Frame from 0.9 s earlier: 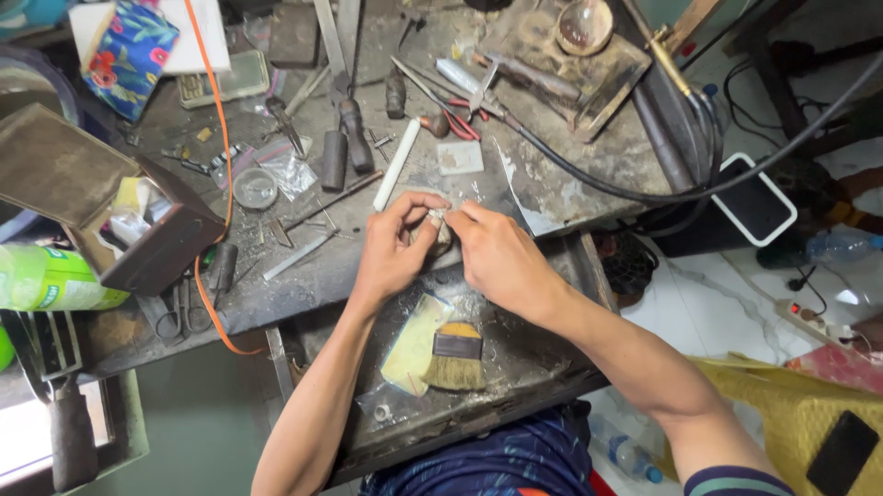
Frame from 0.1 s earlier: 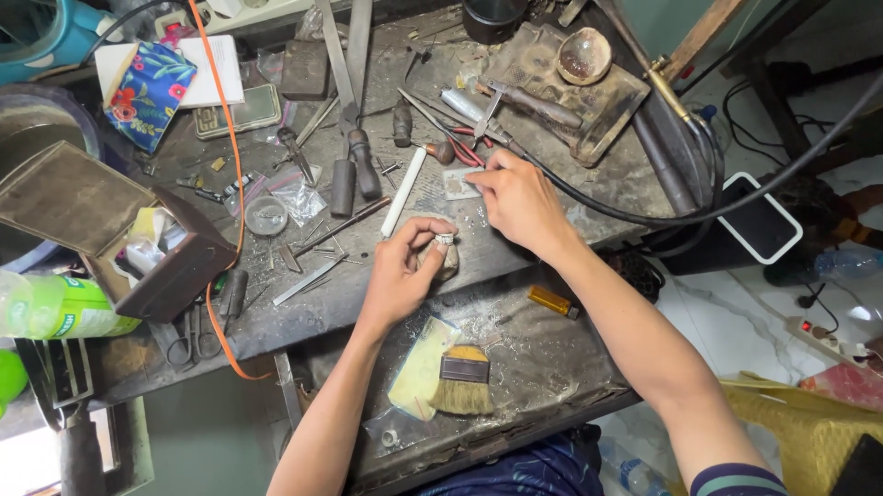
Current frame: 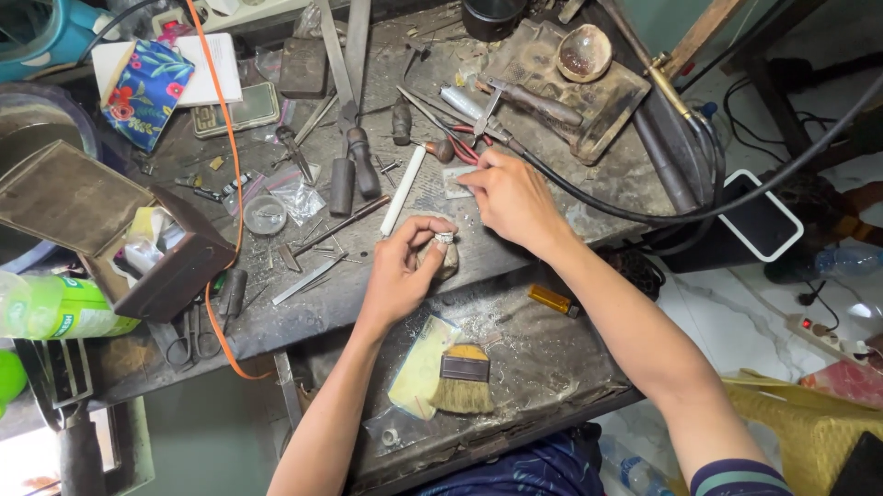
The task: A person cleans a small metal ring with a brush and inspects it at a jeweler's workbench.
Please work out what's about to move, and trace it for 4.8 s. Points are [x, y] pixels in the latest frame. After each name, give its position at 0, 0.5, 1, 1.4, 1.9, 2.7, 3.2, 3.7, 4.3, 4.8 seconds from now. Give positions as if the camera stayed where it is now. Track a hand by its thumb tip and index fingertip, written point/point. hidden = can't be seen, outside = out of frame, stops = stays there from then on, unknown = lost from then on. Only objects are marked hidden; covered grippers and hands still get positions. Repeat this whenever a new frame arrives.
right hand: [476, 188]/[463, 189] [474, 195]/[460, 199] [505, 220]/[488, 214] [498, 215]/[485, 210] [501, 219]/[486, 216] [483, 244]/[465, 238] [470, 248]/[448, 243] [472, 248]/[451, 245] [471, 249]/[451, 248] [471, 252]/[453, 254]

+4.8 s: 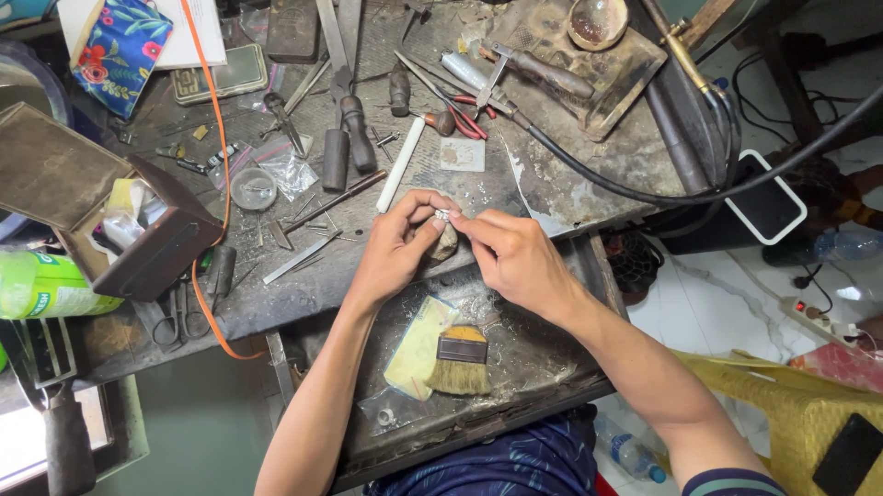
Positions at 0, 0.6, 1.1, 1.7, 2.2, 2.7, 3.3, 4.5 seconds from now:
right hand: [474, 232]/[455, 234] [471, 236]/[448, 232] [470, 235]/[448, 234] [478, 231]/[456, 221] [475, 234]/[453, 231] [474, 236]/[451, 235] [476, 244]/[451, 232] [459, 212]/[457, 207]

